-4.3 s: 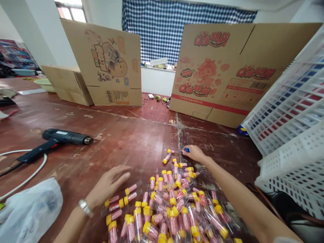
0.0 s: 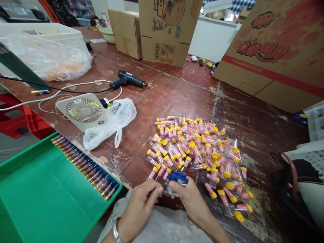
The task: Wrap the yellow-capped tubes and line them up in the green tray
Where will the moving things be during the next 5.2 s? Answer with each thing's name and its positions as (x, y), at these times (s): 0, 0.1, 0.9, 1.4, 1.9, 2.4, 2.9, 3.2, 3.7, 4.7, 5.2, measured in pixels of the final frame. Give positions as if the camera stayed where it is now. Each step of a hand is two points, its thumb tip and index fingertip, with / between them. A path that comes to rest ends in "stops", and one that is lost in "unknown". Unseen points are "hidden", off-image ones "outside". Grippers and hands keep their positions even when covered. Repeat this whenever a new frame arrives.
bunch of blue wrapper sleeves: (177, 182) (177, 182) (184, 185) (189, 174) (191, 171) (183, 172) (178, 170) (175, 172) (173, 173) (154, 190) hidden
yellow-capped pink tube: (152, 173) (152, 173) (151, 174) (151, 185) (156, 184) (160, 182) (161, 174) (158, 173) (156, 174) (120, 205) (92, 215)
left hand: (163, 187)/(163, 200) (162, 187)/(161, 201) (151, 174)/(151, 174) (150, 189)/(149, 185) (157, 191)/(153, 186) (160, 190)/(158, 180) (157, 179)/(159, 172) (156, 177)/(156, 174) (154, 178)/(154, 176) (115, 215)/(120, 201) (93, 219)/(95, 214)
right hand: (170, 182)/(171, 181) (170, 183)/(172, 182) (174, 184)/(177, 190) (179, 169)/(188, 179) (180, 165)/(187, 177) (169, 173)/(173, 174) (165, 171)/(169, 178) (161, 173)/(162, 176) (159, 173)/(161, 177) (139, 201)/(140, 186) unknown

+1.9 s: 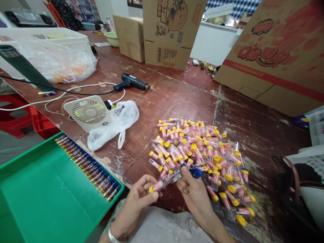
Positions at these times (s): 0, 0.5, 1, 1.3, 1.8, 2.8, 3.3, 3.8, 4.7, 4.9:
bunch of blue wrapper sleeves: (193, 173) (186, 174) (181, 172) (178, 173) (176, 175) (157, 191) hidden hidden (179, 192) (192, 182)
yellow-capped pink tube: (159, 185) (164, 183) (165, 175) (162, 174) (161, 175) (129, 203) (96, 215) (94, 222) (92, 215) (92, 215)
left hand: (161, 192)/(157, 187) (164, 191)/(161, 182) (161, 180)/(163, 173) (160, 178)/(159, 175) (158, 179)/(158, 178) (120, 215)/(124, 201) (95, 220)/(97, 215) (89, 227)/(90, 223) (165, 204)/(162, 201) (158, 166)/(167, 163)
right hand: (183, 167)/(190, 178) (172, 174)/(176, 176) (168, 172)/(172, 180) (164, 174)/(165, 177) (162, 174)/(164, 178) (143, 202)/(143, 187) unknown

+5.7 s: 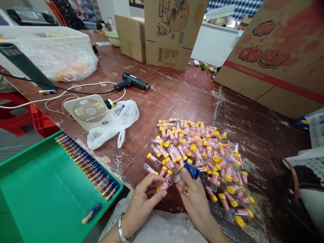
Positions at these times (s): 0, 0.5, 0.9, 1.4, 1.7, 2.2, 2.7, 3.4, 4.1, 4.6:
bunch of blue wrapper sleeves: (192, 171) (185, 177) (183, 176) (173, 177) (173, 177) (170, 177) (167, 178) (160, 184) (158, 185) (169, 183)
yellow-capped pink tube: (166, 184) (165, 185) (169, 176) (162, 175) (161, 175) (159, 175) (155, 176) (75, 209) (81, 213) (87, 216)
left hand: (167, 191)/(167, 185) (167, 193)/(164, 183) (165, 193)/(166, 175) (159, 179)/(158, 178) (158, 179)/(157, 178) (156, 179)/(154, 180) (152, 180)/(151, 181) (79, 209)/(80, 207) unknown
right hand: (183, 169)/(188, 176) (171, 179)/(175, 182) (169, 177)/(171, 180) (161, 178)/(165, 182) (159, 177)/(164, 182) (157, 178)/(162, 182) (153, 178)/(159, 183) (154, 183)/(152, 184) (151, 187)/(154, 188) (162, 185)/(163, 181)

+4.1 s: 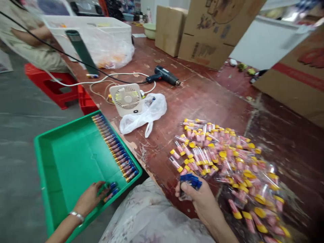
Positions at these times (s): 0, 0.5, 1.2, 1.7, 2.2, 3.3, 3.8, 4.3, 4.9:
bunch of blue wrapper sleeves: (189, 183) (201, 184) (214, 189) (223, 186) (226, 177) (210, 176) (202, 176) (200, 176) (188, 176)
yellow-capped pink tube: (176, 165) (176, 165) (176, 165) (176, 165) (185, 178) (194, 173) (190, 170) (190, 169) (124, 172)
right hand: (183, 183)/(183, 184) (195, 184)/(193, 180) (205, 186)/(207, 189) (212, 181)/(218, 191) (216, 170)/(217, 183) (199, 172)/(193, 169) (188, 173)/(184, 169) (187, 172)/(183, 170) (181, 179)/(178, 174)

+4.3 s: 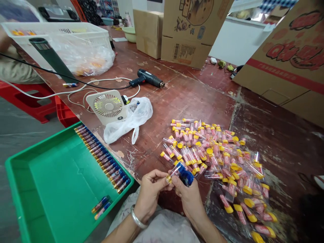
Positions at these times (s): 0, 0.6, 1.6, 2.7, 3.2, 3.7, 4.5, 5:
bunch of blue wrapper sleeves: (186, 178) (174, 180) (179, 184) (211, 175) (207, 181) (200, 181) (192, 182) (190, 182)
yellow-capped pink tube: (175, 172) (108, 186) (98, 198) stops
yellow-capped pink tube: (167, 157) (167, 157) (167, 157) (177, 183) (179, 184) (181, 178) (177, 177) (176, 175)
yellow-capped pink tube: hidden hidden (171, 156) (171, 156) (171, 156) (153, 161) (156, 160) (156, 160)
left hand: (172, 178)/(169, 179) (108, 194)/(110, 188) (161, 195)/(155, 190) (180, 188)/(178, 181) (182, 192)/(180, 185) (159, 171)/(160, 168) (173, 181)/(173, 179) (172, 180)/(170, 179)
right hand: (173, 176)/(171, 174) (167, 185)/(164, 179) (172, 184)/(175, 186) (200, 170)/(204, 180) (193, 176)/(197, 185) (186, 176)/(187, 184) (179, 177)/(173, 174) (177, 176)/(172, 175)

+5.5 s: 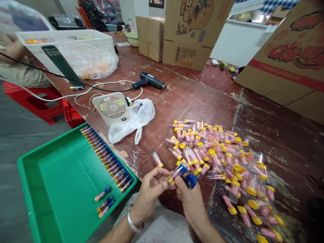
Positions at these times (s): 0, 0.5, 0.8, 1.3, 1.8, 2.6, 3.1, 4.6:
bunch of blue wrapper sleeves: (190, 181) (179, 182) (180, 183) (180, 185) (181, 184) (197, 180) (207, 177) (191, 182)
yellow-capped pink tube: (177, 173) (86, 189) (101, 192) (100, 196) (103, 193) stops
yellow-capped pink tube: (158, 160) (158, 160) (158, 160) (158, 160) (158, 160) (158, 159) (174, 183) (176, 177)
left hand: (174, 182)/(173, 178) (91, 187)/(89, 185) (102, 191)/(98, 192) (101, 196)/(96, 195) (174, 194)/(168, 189) (164, 166)/(162, 162) (179, 189)/(176, 183) (173, 181)/(172, 178)
right hand: (177, 177)/(176, 178) (173, 179)/(168, 181) (172, 181)/(171, 188) (170, 186)/(173, 184) (175, 182)/(177, 183) (186, 176)/(190, 183) (196, 169)/(201, 179) (177, 179)/(173, 173)

